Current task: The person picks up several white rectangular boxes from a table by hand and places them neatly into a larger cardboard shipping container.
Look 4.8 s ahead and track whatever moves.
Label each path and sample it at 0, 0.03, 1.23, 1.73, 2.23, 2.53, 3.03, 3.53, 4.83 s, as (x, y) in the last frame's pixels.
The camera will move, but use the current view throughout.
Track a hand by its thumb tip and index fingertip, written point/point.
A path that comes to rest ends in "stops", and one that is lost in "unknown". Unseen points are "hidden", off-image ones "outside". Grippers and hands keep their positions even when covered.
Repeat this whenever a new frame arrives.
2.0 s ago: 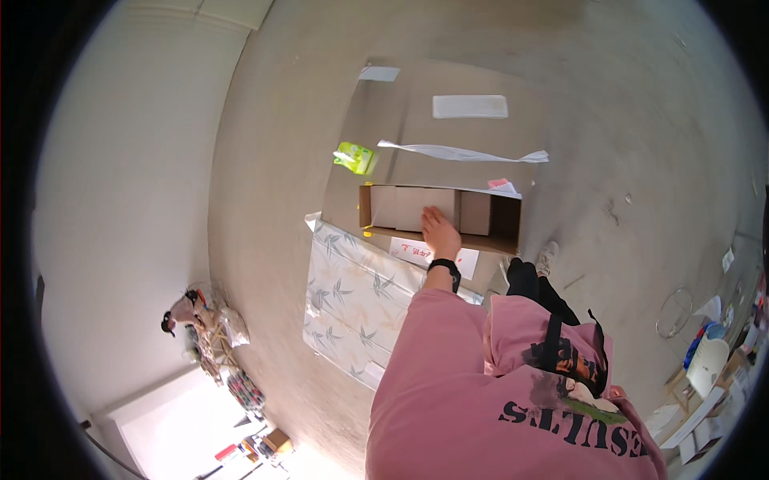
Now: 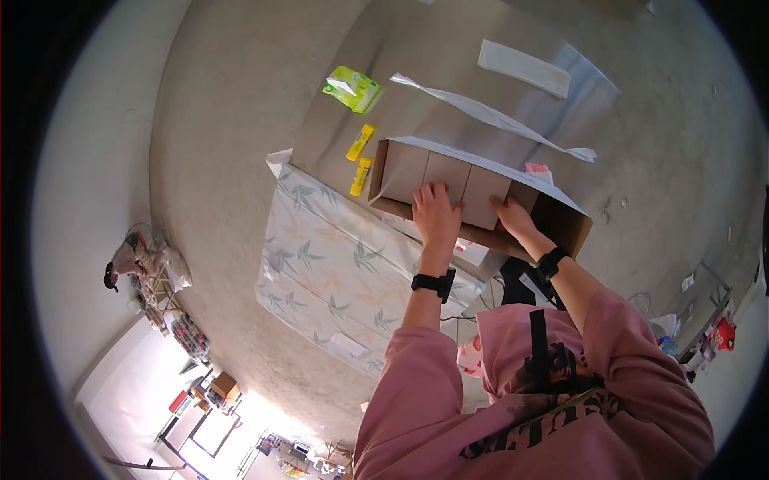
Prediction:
long open cardboard container: (478, 198) (478, 198) (492, 202) (515, 216) (554, 210) (614, 214) (705, 212) (738, 167) hidden
small white rectangular box: (484, 197) (486, 195) hidden hidden outside stops
left hand: (459, 205)/(445, 190) (460, 204)/(446, 190) (499, 153)/(498, 152) (520, 161)/(520, 160) (519, 180)/(520, 178) (544, 196)/(545, 193) (669, 184)/(666, 182) (717, 135)/(713, 135) unknown
right hand: (491, 197)/(501, 200) (493, 197)/(502, 200) (521, 220)/(517, 216) (538, 235)/(535, 230) (599, 277)/(592, 273) (646, 292)/(642, 284) (707, 287)/(703, 280) (738, 242)/(737, 236) unknown

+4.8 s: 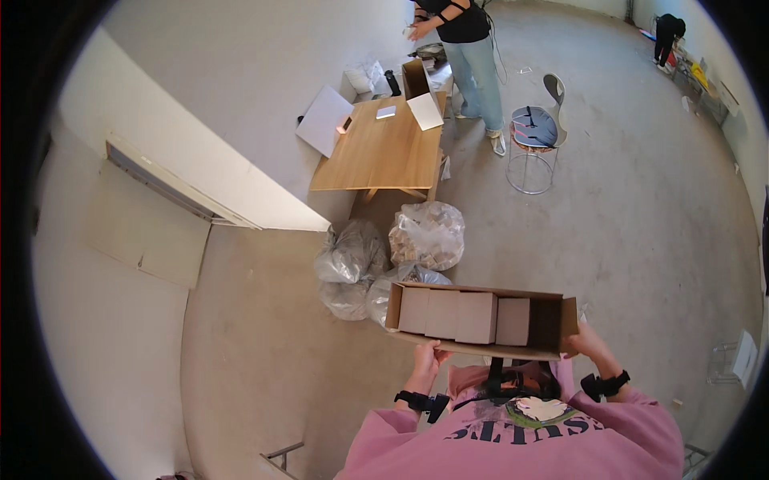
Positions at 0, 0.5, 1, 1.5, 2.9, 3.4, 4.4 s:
long open cardboard container: (481, 320) (452, 187) (411, 151) (403, 148) (394, 125) stops
left hand: (439, 340)/(439, 340) (425, 230)/(426, 229) (404, 189)/(403, 191) (408, 178)/(405, 184) (404, 157)/(405, 159) (400, 146)/(407, 151) (397, 156)/(404, 161)
right hand: (566, 338)/(560, 330) (526, 177)/(521, 179) (460, 123)/(460, 128) (441, 123)/(445, 125) (422, 107)/(418, 101) (422, 124)/(424, 125) (405, 138)/(401, 151)

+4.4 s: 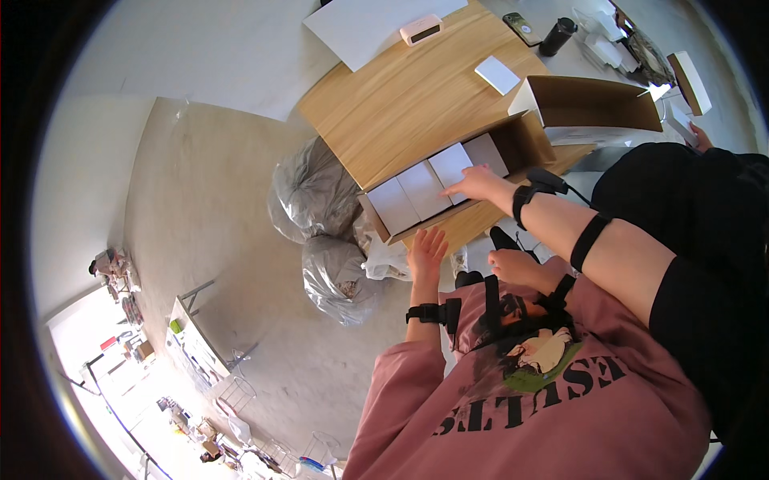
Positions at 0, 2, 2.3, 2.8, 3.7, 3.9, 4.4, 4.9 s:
long open cardboard container: (457, 179) (457, 179) (455, 185) (455, 195) (459, 184) stops
small white rectangular box: (453, 170) (453, 170) (453, 170) (453, 170) (463, 172) (459, 176) (461, 180) (459, 191)
left hand: (418, 231)/(425, 229) (473, 211)/(461, 195) (473, 212)/(462, 196) (473, 213)/(460, 190) (455, 189)/(448, 166) (452, 185)/(442, 162) (454, 188)/(443, 162) (440, 201)/(425, 178)
right hand: (466, 183)/(443, 194) (504, 178)/(499, 177) (501, 153)/(500, 152) (490, 170)/(491, 166) (467, 168)/(465, 149) (465, 172)/(462, 152) (467, 176)/(460, 155) (467, 186)/(474, 178)

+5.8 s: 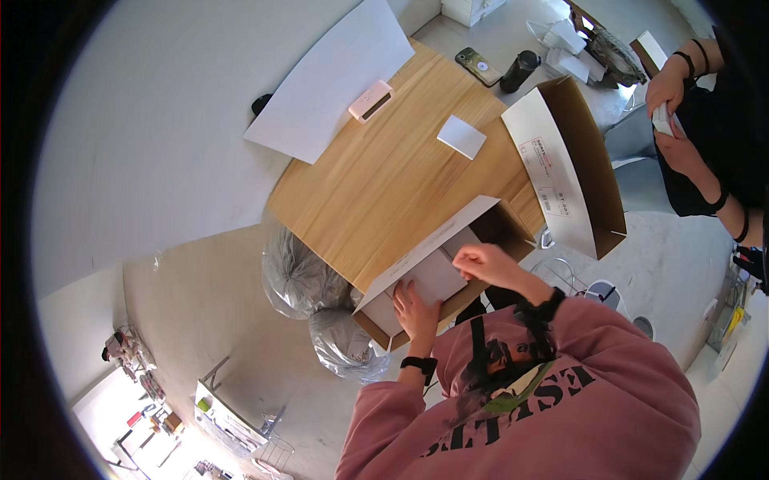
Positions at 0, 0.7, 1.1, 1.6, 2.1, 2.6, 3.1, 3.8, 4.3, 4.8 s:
small white rectangular box: (461, 137) (458, 141) (457, 146) (497, 264) (484, 290) (506, 295) (514, 300) (507, 306) (472, 245) (462, 249)
left hand: (439, 302)/(413, 282) (457, 300)/(437, 272) (458, 294)/(438, 267) (483, 290)/(458, 264) (453, 312)/(439, 296) (509, 335)/(483, 306) (517, 339)/(483, 297) (512, 341)/(488, 314) (459, 301)/(453, 280) (460, 300)/(452, 282)
right hand: (460, 258)/(465, 257) (469, 157)/(476, 131) (467, 152)/(469, 145) (527, 266)/(514, 242) (518, 300)/(514, 276) (531, 294)/(523, 271) (532, 296)/(528, 275) (527, 309)/(523, 286) (478, 243)/(480, 227) (458, 251)/(472, 225)

